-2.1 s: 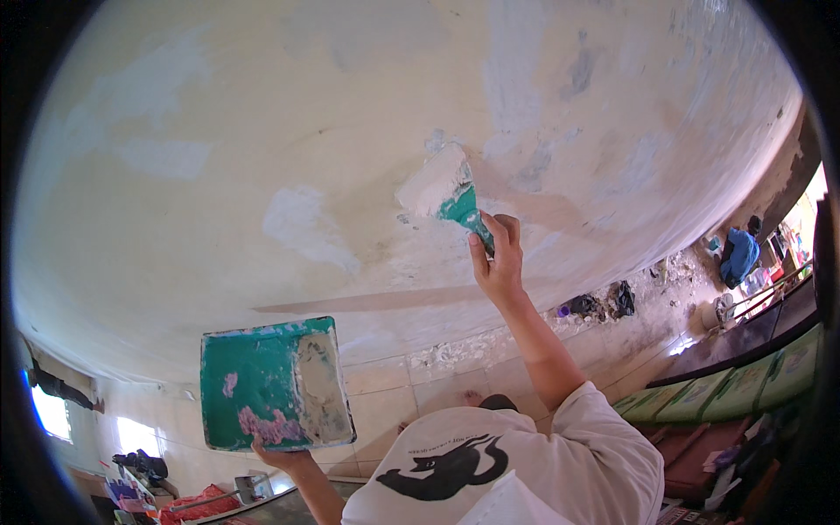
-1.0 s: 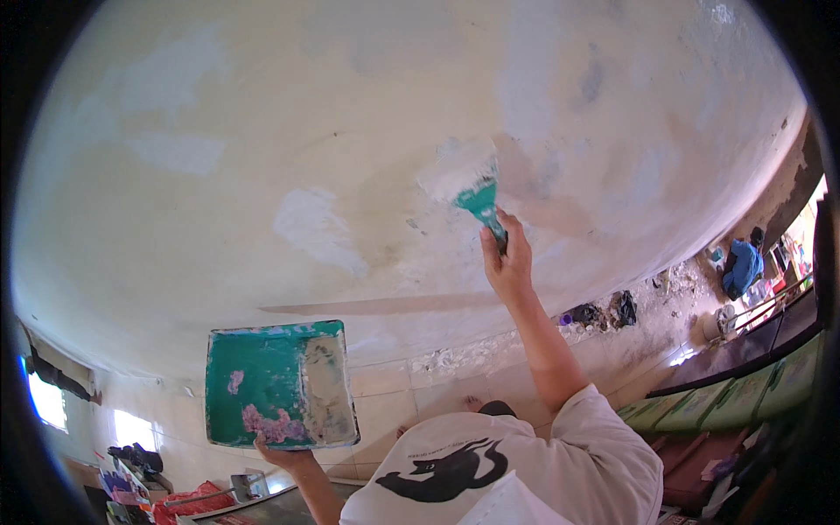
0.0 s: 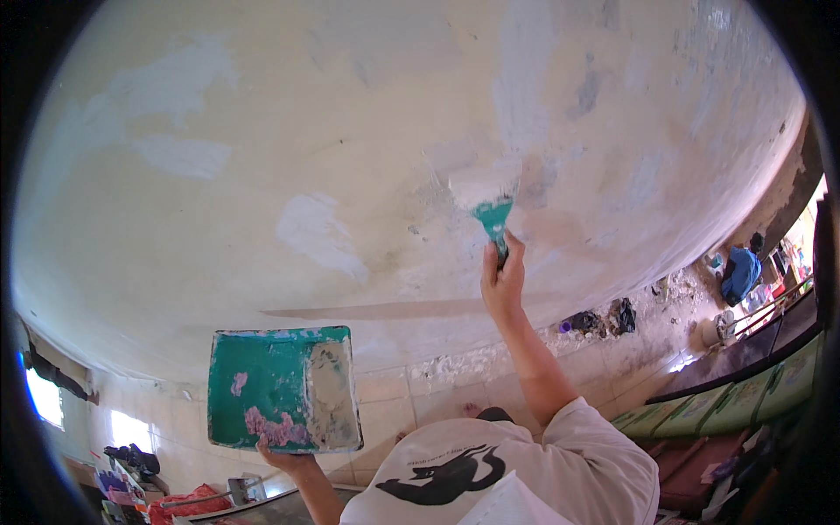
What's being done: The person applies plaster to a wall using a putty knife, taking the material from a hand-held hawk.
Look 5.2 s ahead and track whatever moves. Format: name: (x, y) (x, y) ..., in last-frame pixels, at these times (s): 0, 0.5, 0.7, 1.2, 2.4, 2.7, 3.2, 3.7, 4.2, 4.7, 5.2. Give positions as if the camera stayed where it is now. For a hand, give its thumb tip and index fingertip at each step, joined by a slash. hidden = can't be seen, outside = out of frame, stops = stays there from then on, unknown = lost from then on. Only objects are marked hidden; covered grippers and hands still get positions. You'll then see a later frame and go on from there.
green putty knife: (492, 214) (457, 259) (477, 246) (479, 247) (450, 246) (461, 261) (477, 252) (470, 251) (464, 245) (448, 233) (427, 240)
right hand: (486, 246)/(500, 230) (457, 283)/(470, 271) (473, 275)/(487, 262) (476, 273)/(489, 262) (457, 267)/(464, 261) (467, 279)/(471, 273) (481, 272)/(482, 268) (473, 271)/(475, 274) (468, 266)/(470, 268) (452, 265)/(457, 262) (440, 271)/(449, 266)

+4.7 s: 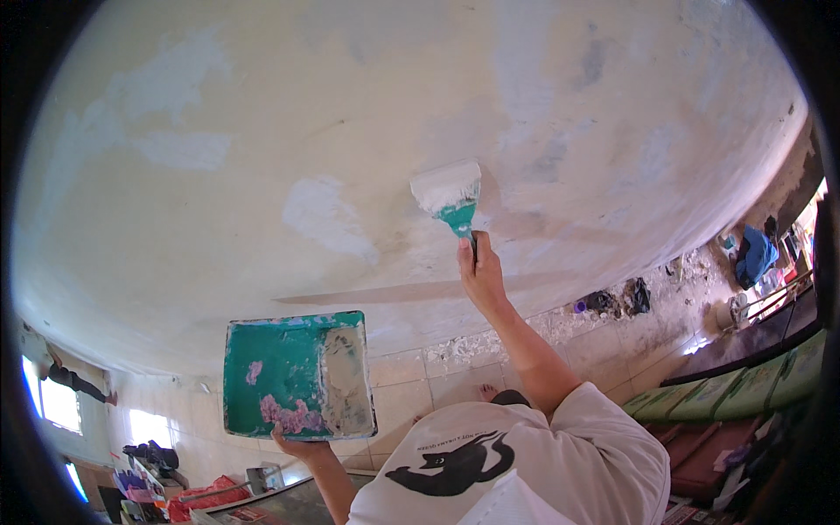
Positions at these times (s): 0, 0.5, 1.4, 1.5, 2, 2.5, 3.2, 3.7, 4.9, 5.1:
green putty knife: (458, 214) (437, 221) (493, 220) (490, 245) (447, 211) (487, 194) (499, 251) (469, 285) (345, 333) (342, 330)
left hand: (277, 426)/(273, 397) (277, 424)/(270, 400) (278, 423)/(272, 398) (278, 425)/(271, 399) (276, 425)/(270, 397) (277, 425)/(271, 399) (280, 427)/(275, 403) (283, 434)/(277, 409) (315, 442)/(309, 432) (324, 444)/(318, 430)
right hand: (463, 246)/(468, 243) (451, 253)/(460, 247) (496, 244)/(500, 243) (494, 265)/(498, 263) (457, 239)/(466, 235) (491, 224)/(496, 221) (504, 274)/(509, 268) (480, 305)/(488, 292) (345, 318)/(364, 321) (342, 316)/(358, 318)

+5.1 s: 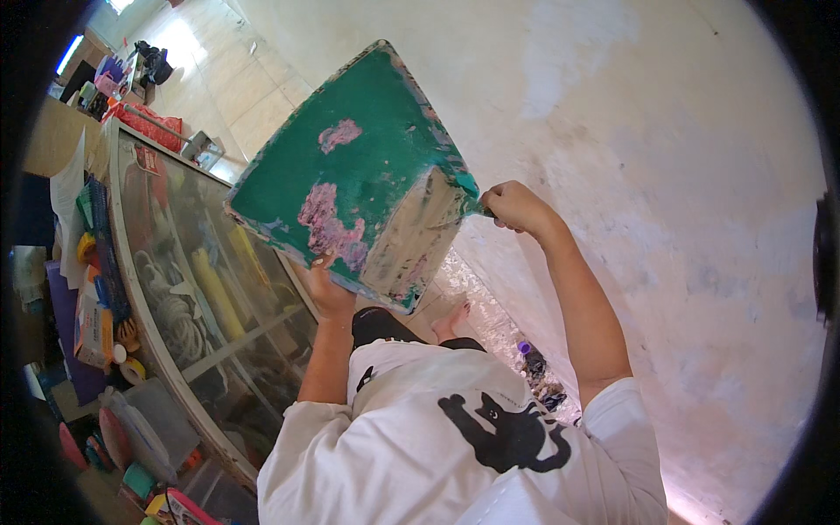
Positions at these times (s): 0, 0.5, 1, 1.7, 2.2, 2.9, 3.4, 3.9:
green putty knife: (467, 205) (453, 209) (449, 236) (464, 243) (549, 291) (632, 319) (693, 301) (695, 295)
green plaster tray: (354, 179) (352, 182) (354, 182) (372, 185) stops
left hand: (317, 256)/(324, 234) (323, 252)/(325, 234) (316, 246)/(327, 224) (302, 228)/(317, 195) (303, 226)/(319, 195) (304, 221)/(320, 193) (302, 234)/(316, 207) (308, 236)/(324, 201)
right hand: (486, 200)/(490, 216) (465, 216)/(469, 212) (473, 247)/(470, 238) (493, 267)/(479, 268) (546, 328)/(548, 319) (619, 361)/(633, 351) (689, 340)/(679, 327) (695, 329)/(690, 321)

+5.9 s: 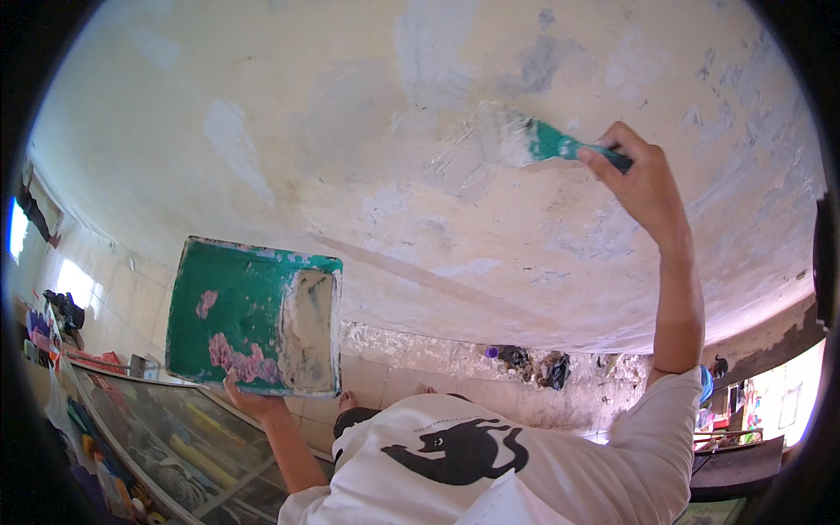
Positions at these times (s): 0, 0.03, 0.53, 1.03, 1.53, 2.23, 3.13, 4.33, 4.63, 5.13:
green putty knife: (545, 140) (560, 140) (489, 183) (487, 172) (513, 211) (501, 219) (497, 174) (535, 208) (478, 174) (475, 220)
right hand: (585, 154)/(608, 157) (592, 156)/(614, 159) (525, 204)/(542, 208) (523, 202)/(535, 207) (539, 236)/(548, 233) (533, 242)/(543, 238) (534, 203)/(542, 202) (565, 234)/(574, 230) (515, 200)/(529, 196) (514, 238)/(530, 231)

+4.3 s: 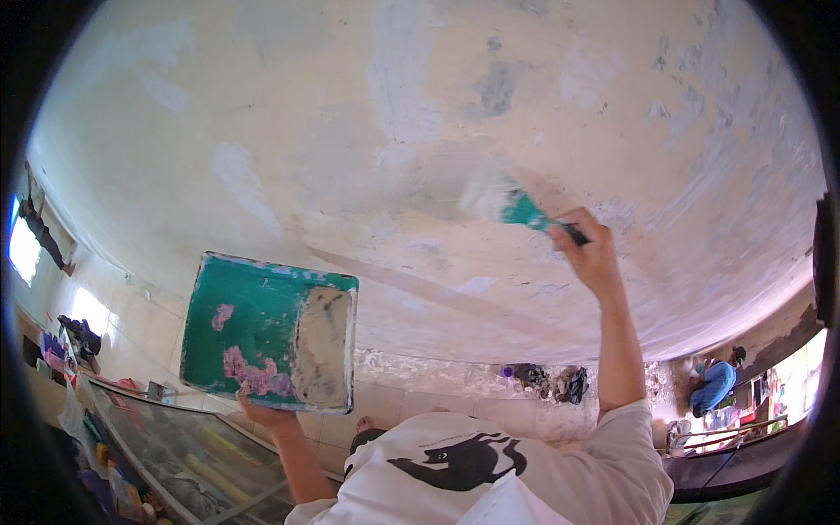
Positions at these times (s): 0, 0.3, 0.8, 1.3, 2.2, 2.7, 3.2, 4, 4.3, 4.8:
green putty knife: (520, 209) (462, 183) (463, 225) (563, 158) (599, 170) (513, 149) (535, 182) (531, 252) (400, 317) (348, 326)
right hand: (550, 229)/(560, 225) (497, 202)/(511, 198) (500, 236)/(515, 230) (598, 179)/(610, 176) (628, 193)/(638, 190) (555, 169)/(569, 169) (577, 201)/(585, 199) (562, 272)/(560, 272) (442, 332)/(435, 320) (362, 318)/(367, 314)

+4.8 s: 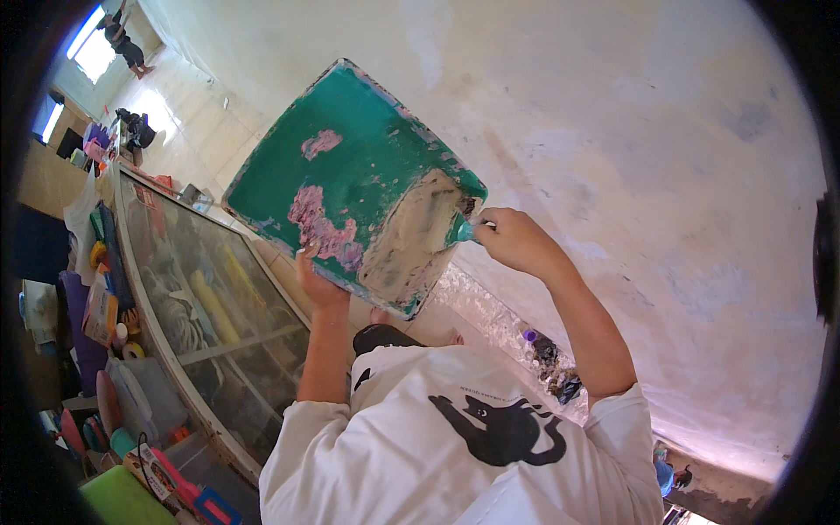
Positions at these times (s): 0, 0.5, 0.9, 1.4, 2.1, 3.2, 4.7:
right hand: (479, 231)/(480, 227) (476, 228)/(476, 222) (476, 233)/(472, 227) (486, 236)/(482, 232) (491, 234)/(486, 234) (481, 226)/(478, 224) (458, 265)/(463, 245)

